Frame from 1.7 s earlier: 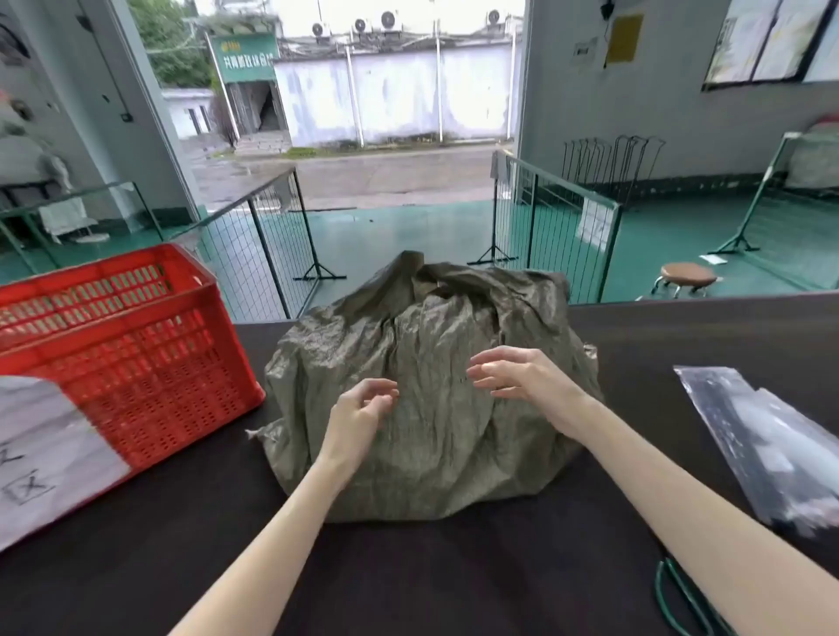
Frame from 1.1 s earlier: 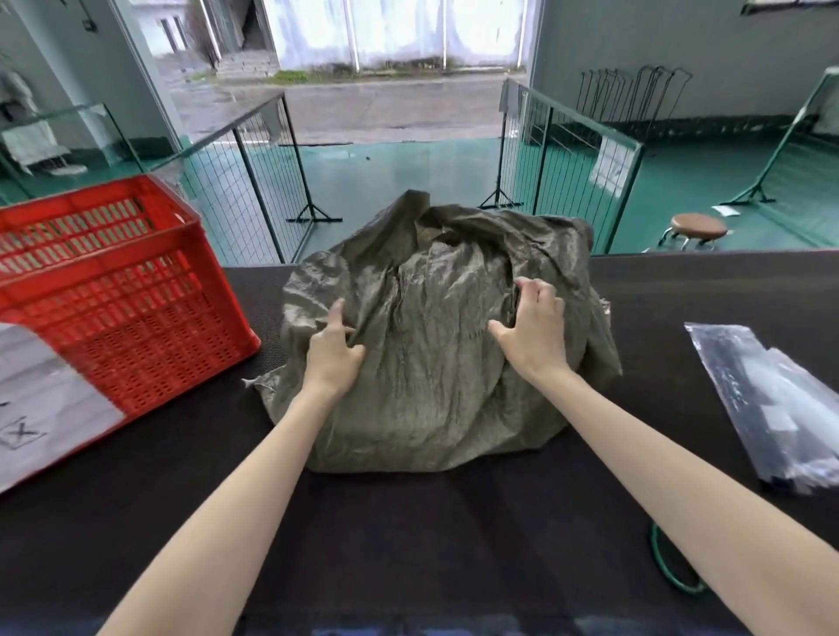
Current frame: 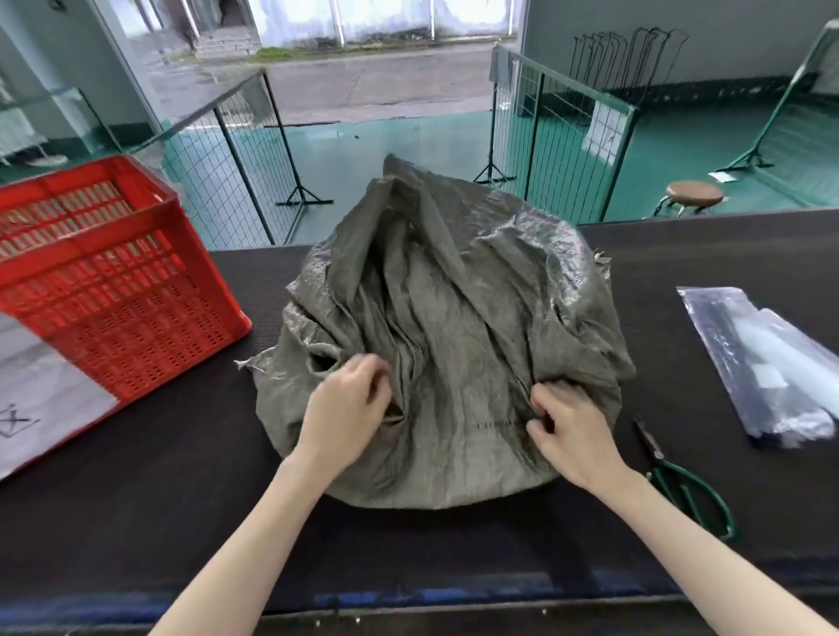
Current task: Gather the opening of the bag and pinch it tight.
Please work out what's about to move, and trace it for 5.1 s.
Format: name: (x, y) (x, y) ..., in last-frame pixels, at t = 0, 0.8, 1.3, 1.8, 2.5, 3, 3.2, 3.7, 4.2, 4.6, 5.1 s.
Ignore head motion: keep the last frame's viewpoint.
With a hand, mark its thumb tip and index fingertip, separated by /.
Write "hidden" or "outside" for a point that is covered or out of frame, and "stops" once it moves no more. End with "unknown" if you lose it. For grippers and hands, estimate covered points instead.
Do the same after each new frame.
gray-green woven sack: (443, 344) (440, 339) (435, 344) (434, 353) (458, 372) (446, 402) (446, 406) (482, 403) (490, 411) (474, 411) (499, 406)
left hand: (386, 377)/(387, 375) (344, 289)/(369, 269) (388, 458)/(414, 465) (420, 480)/(413, 448) (466, 460)/(466, 455) (424, 544)/(428, 482) (405, 559)/(405, 492) (419, 508)/(422, 474) (411, 510)/(418, 476) (399, 499)/(407, 461) (450, 407)/(455, 418)
right hand: (538, 422)/(546, 419) (522, 383)/(526, 378) (449, 298)/(466, 265) (492, 362)/(487, 324) (609, 483)/(596, 425) (455, 385)/(470, 305) (523, 403)/(481, 328) (697, 495)/(673, 489) (530, 382)/(547, 332) (556, 432)/(510, 418) (636, 447)/(643, 423)

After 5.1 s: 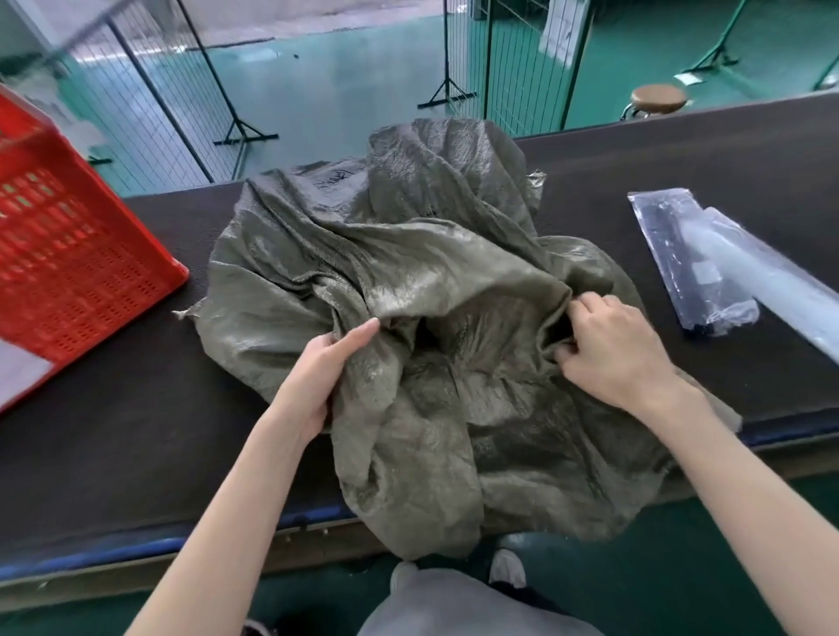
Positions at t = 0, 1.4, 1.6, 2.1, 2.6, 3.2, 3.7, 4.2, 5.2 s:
gray-green woven sack: (433, 321) (423, 330) (420, 331) (408, 335) (414, 321) (427, 325) (422, 321) (410, 333) (406, 321)
left hand: (380, 326)/(390, 338) (338, 350)/(355, 362) (338, 342)/(359, 347) (325, 337)/(359, 355) (369, 335)/(384, 351) (377, 325)/(389, 338) (374, 349)/(374, 348) (375, 340)/(407, 365) (402, 334)/(416, 363)
right hand: (566, 346)/(575, 323) (605, 350)/(603, 339) (539, 352)/(538, 318) (421, 461)/(413, 458) (492, 430)/(468, 426) (492, 489)/(476, 495) (472, 395)/(459, 359) (386, 430)/(360, 388) (385, 398)/(401, 364)

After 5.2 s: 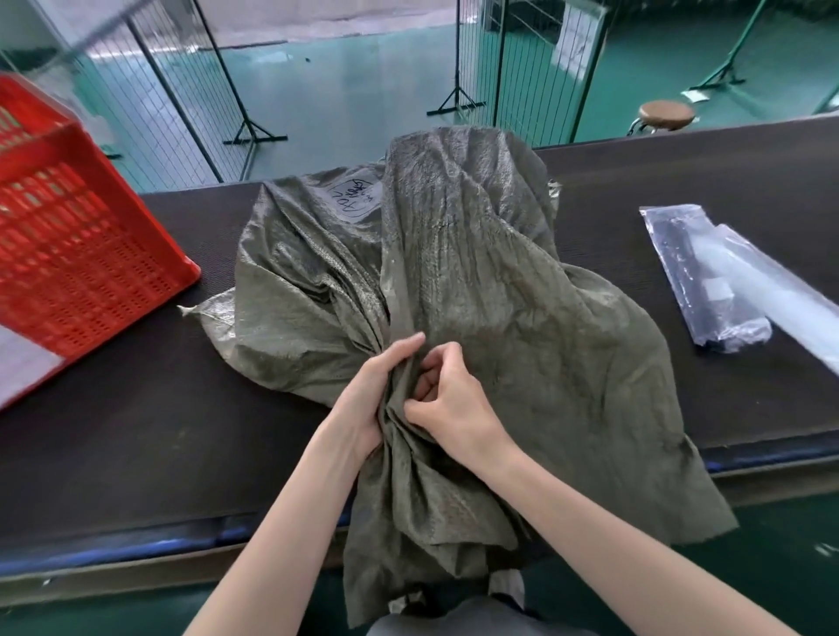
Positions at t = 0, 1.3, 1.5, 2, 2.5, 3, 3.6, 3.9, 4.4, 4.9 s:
gray-green woven sack: (426, 328) (419, 315) (418, 316) (413, 314) (411, 305) (406, 311) (406, 316) (409, 318) stops
left hand: (421, 341)/(436, 371) (429, 352)/(432, 349) (424, 346)/(420, 343) (424, 308)/(465, 345) (432, 353)/(442, 352) (447, 318)/(460, 340) (442, 378)/(452, 372) (446, 387)/(455, 375) (444, 381)/(454, 373) (437, 364)/(429, 384)
right hand: (403, 405)/(420, 370) (443, 391)/(430, 359) (492, 357)/(515, 308) (437, 403)/(428, 340) (458, 383)/(446, 367) (426, 396)/(454, 304) (446, 396)/(482, 352) (453, 409)/(453, 402) (454, 421)/(454, 392) (459, 413)/(454, 393)

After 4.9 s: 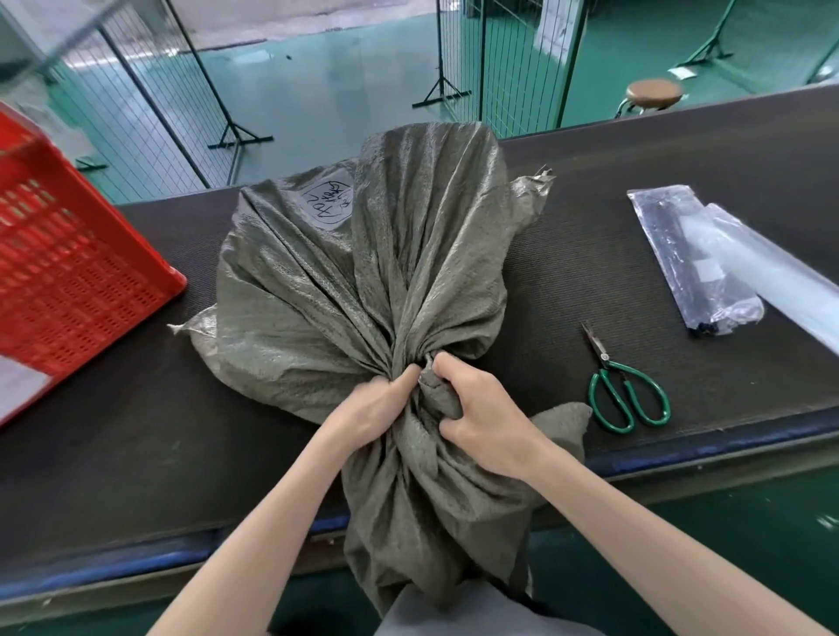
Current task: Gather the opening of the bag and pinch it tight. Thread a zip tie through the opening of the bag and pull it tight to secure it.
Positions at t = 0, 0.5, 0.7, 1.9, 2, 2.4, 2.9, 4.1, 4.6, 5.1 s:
gray-green woven sack: (391, 325) (387, 318) (392, 316) (412, 299) (413, 294) (417, 296) (413, 299) (395, 322) (392, 325) (395, 330)
black zip tie: hidden hidden hidden hidden hidden hidden (695, 325) (610, 426) (606, 412) (602, 399)
left hand: (424, 365)/(418, 384) (408, 338)/(452, 353) (448, 349)/(464, 361) (465, 347)/(448, 322) (463, 344)/(444, 318) (461, 341)/(440, 315) (463, 345)/(438, 322) (452, 366)/(469, 379) (356, 368)/(392, 347) (423, 407)/(429, 402)
right hand: (446, 414)/(439, 395) (436, 438)/(421, 407) (448, 444)/(423, 408) (692, 331)/(713, 335) (685, 334)/(700, 340) (700, 329)/(710, 334) (697, 339)/(697, 348) (490, 392)/(489, 388) (462, 383)/(464, 384) (465, 396)/(472, 382)

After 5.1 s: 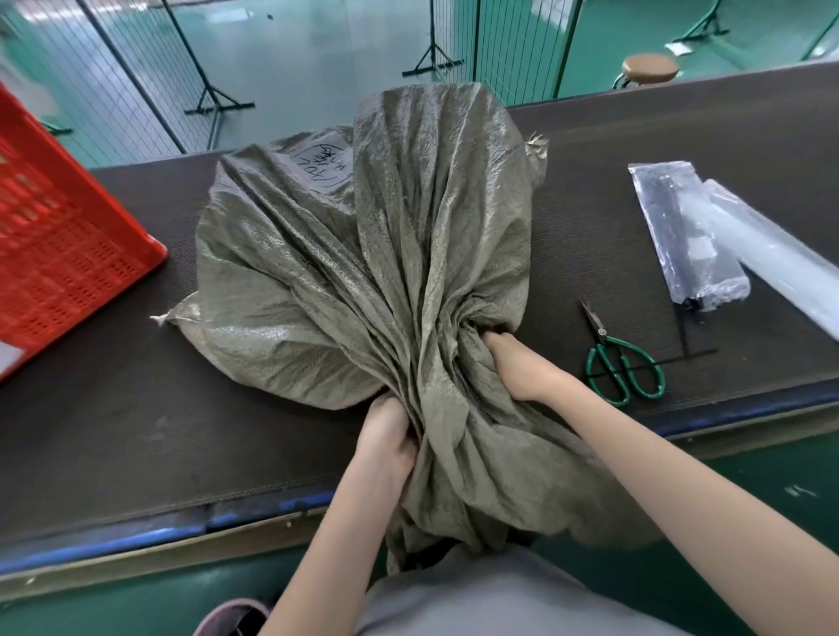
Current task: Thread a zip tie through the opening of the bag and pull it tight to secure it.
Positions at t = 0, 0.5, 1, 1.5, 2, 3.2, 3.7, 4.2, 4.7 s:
gray-green woven sack: (393, 302) (396, 307) (395, 294) (395, 294) (394, 269) (385, 234) (385, 235) (387, 240) (387, 243)
black zip tie: (603, 372) (515, 349) (513, 328) (491, 263) (424, 214) (410, 187) (406, 196) stops
left hand: (422, 381)/(427, 375) (350, 391)/(349, 379) (276, 334)/(283, 324) (349, 277)/(351, 279) (375, 207)/(382, 213) (396, 174)/(402, 177) (382, 167)/(389, 182) (380, 183)/(384, 176) (386, 196)/(388, 185)
right hand: (465, 370)/(471, 356) (512, 359)/(500, 366) (531, 322)/(531, 316) (498, 238)/(496, 232) (429, 191)/(430, 201) (420, 185)/(423, 191) (414, 195)/(423, 192) (405, 204)/(423, 197) (409, 203)/(407, 193)

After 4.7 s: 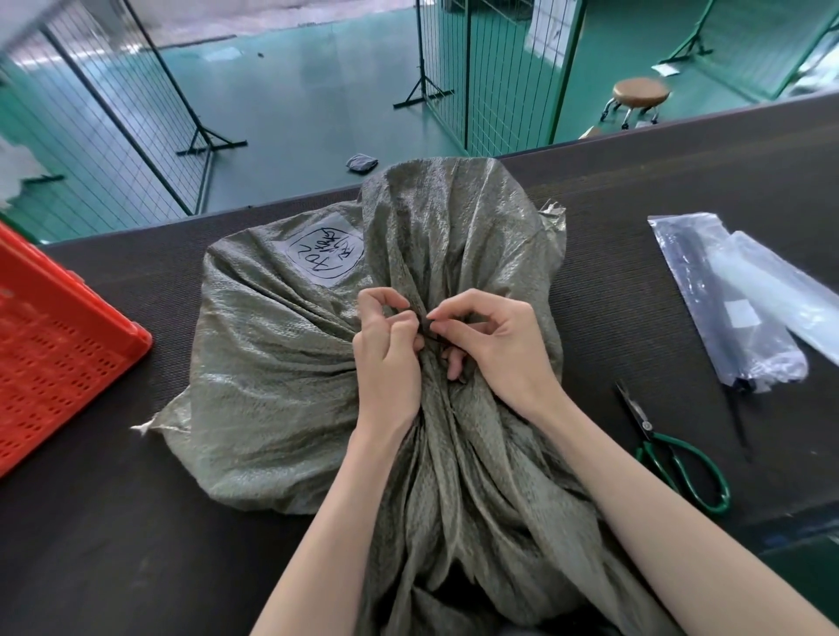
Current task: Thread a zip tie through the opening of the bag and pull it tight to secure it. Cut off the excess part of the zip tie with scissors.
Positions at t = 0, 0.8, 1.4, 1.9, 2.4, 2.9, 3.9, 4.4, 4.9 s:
gray-green woven sack: (406, 370) (416, 385) (424, 410) (419, 417) (421, 408) (423, 406) (421, 412) (420, 417) (424, 419)
black zip tie: (426, 328) (469, 356) (497, 360) (498, 374) (521, 369) (520, 363) (368, 352) (347, 338) (301, 388)
green-handled scissors: (666, 449) (666, 449) (666, 449) (666, 449) (666, 449) (666, 449) (661, 454) (658, 450) (687, 387)
left hand: (403, 317)/(407, 309) (444, 337)/(442, 342) (480, 376)/(467, 374) (456, 411)/(445, 405) (450, 422)/(440, 418) (452, 421)/(438, 418) (436, 415)/(434, 410) (423, 411)/(432, 409) (363, 391)/(409, 402)
right hand: (431, 325)/(430, 320) (468, 319)/(476, 322) (529, 317)/(546, 321) (588, 277)/(626, 275) (644, 249)/(701, 248) (659, 238)/(704, 233) (687, 443)/(683, 431) (662, 479)/(694, 453) (652, 376)/(645, 374)

